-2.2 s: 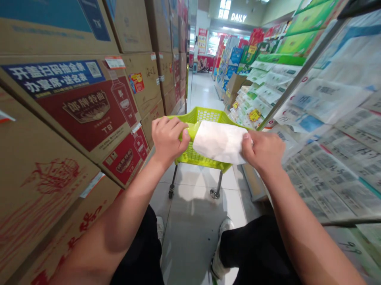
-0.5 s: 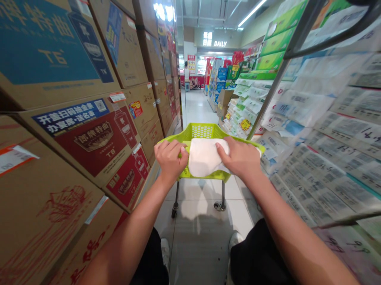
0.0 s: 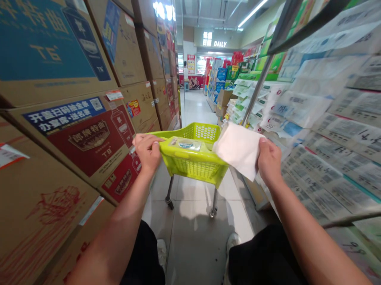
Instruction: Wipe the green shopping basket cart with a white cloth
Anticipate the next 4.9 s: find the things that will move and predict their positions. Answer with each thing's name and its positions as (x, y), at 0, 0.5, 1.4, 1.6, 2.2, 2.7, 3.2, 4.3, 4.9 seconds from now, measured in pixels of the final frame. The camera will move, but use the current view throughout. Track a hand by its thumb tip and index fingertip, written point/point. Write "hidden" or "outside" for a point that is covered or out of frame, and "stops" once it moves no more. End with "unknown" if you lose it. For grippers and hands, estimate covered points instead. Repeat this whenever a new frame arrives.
lime green shopping cart: (193, 154) (195, 155) (195, 164) (195, 164) (195, 164) (195, 164) (201, 161) (187, 159) (188, 158)
white cloth: (239, 149) (243, 154) (239, 154) (235, 158) (231, 159) (223, 172) (218, 175) (200, 164) (198, 171)
left hand: (156, 141)/(163, 143) (187, 168)/(198, 164) (245, 179)/(237, 155) (252, 187)/(238, 158) (249, 190)/(225, 155) (242, 218)/(254, 192) (201, 177)/(191, 153) (183, 159)/(181, 152) (183, 158)/(181, 150)
right hand: (260, 139)/(251, 145) (251, 137)/(233, 139) (249, 133)/(230, 141) (241, 138)/(238, 142) (239, 137)/(238, 137) (221, 146)/(217, 145) (210, 179)/(204, 166) (200, 171)/(207, 167) (196, 168)/(199, 169)

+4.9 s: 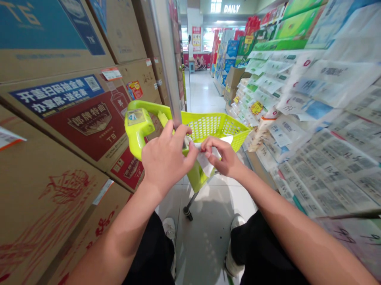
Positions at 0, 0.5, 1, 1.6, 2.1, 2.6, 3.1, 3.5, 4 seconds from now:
white cloth: (207, 157) (213, 153) (214, 151) (208, 153) (211, 151) (211, 152) (203, 156) (219, 151) (204, 155)
left hand: (189, 142)/(187, 134) (191, 143)/(189, 135) (189, 141)/(186, 134) (189, 140)/(187, 132) (175, 137)/(179, 132) (174, 137)/(176, 131) (179, 139)/(179, 133) (173, 135)/(174, 131) (175, 127)/(174, 123)
right hand: (205, 154)/(208, 155) (230, 135)/(232, 137) (232, 136)/(236, 135) (219, 140)/(218, 135) (206, 144)/(207, 147) (194, 147)/(195, 147) (191, 152)/(198, 147) (207, 146)/(215, 144) (197, 144)/(202, 146)

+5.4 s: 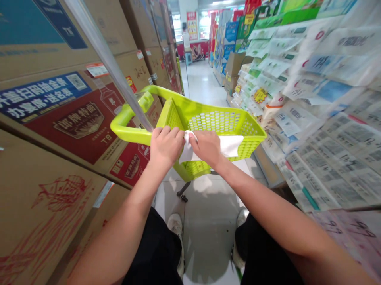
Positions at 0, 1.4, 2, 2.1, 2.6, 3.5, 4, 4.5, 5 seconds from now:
white cloth: (213, 147) (229, 143) (228, 143) (233, 143) (214, 146) (213, 145) (215, 144) (231, 142) (227, 143)
left hand: (182, 138)/(180, 141) (182, 135)/(182, 137) (185, 144)/(186, 136) (185, 144)/(185, 136) (186, 141)/(184, 138) (187, 142)/(185, 139) (190, 141)/(188, 139) (191, 142)/(187, 139) (190, 141)/(184, 139)
right hand: (191, 134)/(196, 140) (220, 134)/(223, 138) (222, 133)/(226, 139) (231, 132)/(234, 138) (201, 138)/(204, 138) (201, 135)/(207, 140) (204, 132)/(209, 141) (227, 127)/(234, 136) (219, 131)/(223, 137)

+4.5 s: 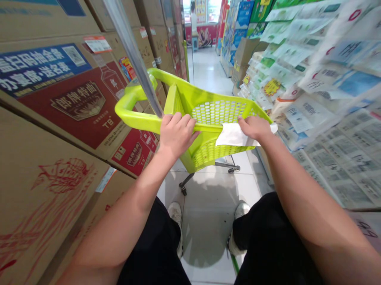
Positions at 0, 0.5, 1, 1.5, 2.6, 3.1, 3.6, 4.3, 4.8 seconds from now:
lime green shopping cart: (198, 120) (203, 120) (197, 125) (193, 118) (203, 119) (205, 118) (209, 111) (203, 111) (200, 109)
white cloth: (239, 135) (235, 135) (239, 143) (230, 135) (228, 135) (227, 133) (243, 129) (224, 131) (224, 132)
left hand: (199, 131)/(195, 128) (198, 130)/(191, 127) (196, 121)/(184, 123) (188, 117)/(181, 123) (198, 123)/(197, 128) (200, 118)/(199, 125) (203, 116)/(202, 122) (194, 111)/(193, 117) (197, 115)/(195, 119)
right hand: (236, 118)/(242, 128) (229, 122)/(231, 129) (238, 131)/(242, 132) (228, 120)/(228, 125) (226, 122)/(228, 130) (222, 120)/(224, 129) (237, 116)/(237, 126) (235, 116)/(238, 126) (239, 115)/(242, 124)

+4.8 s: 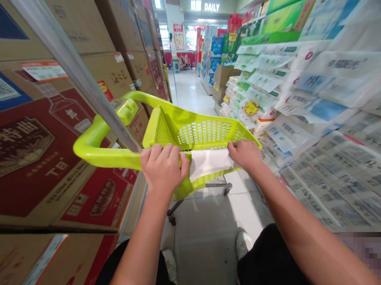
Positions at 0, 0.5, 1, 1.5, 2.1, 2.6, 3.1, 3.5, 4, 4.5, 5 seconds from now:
lime green shopping cart: (185, 144) (182, 143) (182, 146) (185, 146) (181, 145) (178, 147) (173, 151) stops
white cloth: (214, 162) (216, 161) (214, 160) (219, 160) (207, 161) (193, 174) (177, 183) (173, 191) (217, 191) (229, 197) (217, 195)
left hand: (181, 155)/(179, 160) (189, 156)/(187, 162) (190, 157)/(188, 164) (186, 157)/(184, 162) (175, 152)/(167, 142) (166, 155)/(148, 140) (153, 154)/(149, 147) (152, 154)/(147, 150) (203, 202)/(205, 188) (196, 206)/(203, 198) (182, 177)/(178, 181)
right hand: (228, 144)/(232, 152) (206, 154)/(206, 157) (215, 151)/(218, 158) (221, 148)/(226, 155) (214, 154)/(223, 160) (211, 169)/(222, 178) (200, 197)/(206, 198) (195, 195)/(196, 190) (239, 157)/(234, 152) (242, 148)/(238, 145) (205, 180)/(209, 183)

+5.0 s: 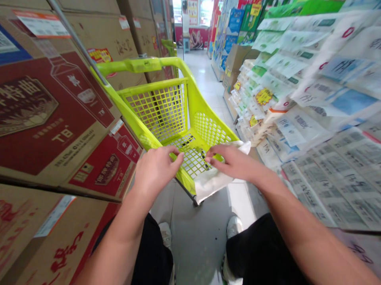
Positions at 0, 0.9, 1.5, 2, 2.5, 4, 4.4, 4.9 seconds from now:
lime green shopping cart: (176, 127) (181, 121) (184, 117) (183, 116) hidden (190, 120) (190, 120) (184, 119)
white cloth: (218, 176) (201, 177) (196, 167) (198, 165) (190, 173) (186, 179) (191, 181) (183, 174)
left hand: (184, 155)/(180, 159) (171, 151)/(173, 141) (171, 147)/(174, 140) (172, 142)/(166, 124) unknown
right hand: (208, 160)/(211, 164) (182, 185)/(191, 178) (181, 170)/(186, 167) (195, 167)/(202, 165) (184, 172)/(190, 170) (174, 179)/(179, 176) (181, 181)/(185, 179) (183, 177)/(188, 175)

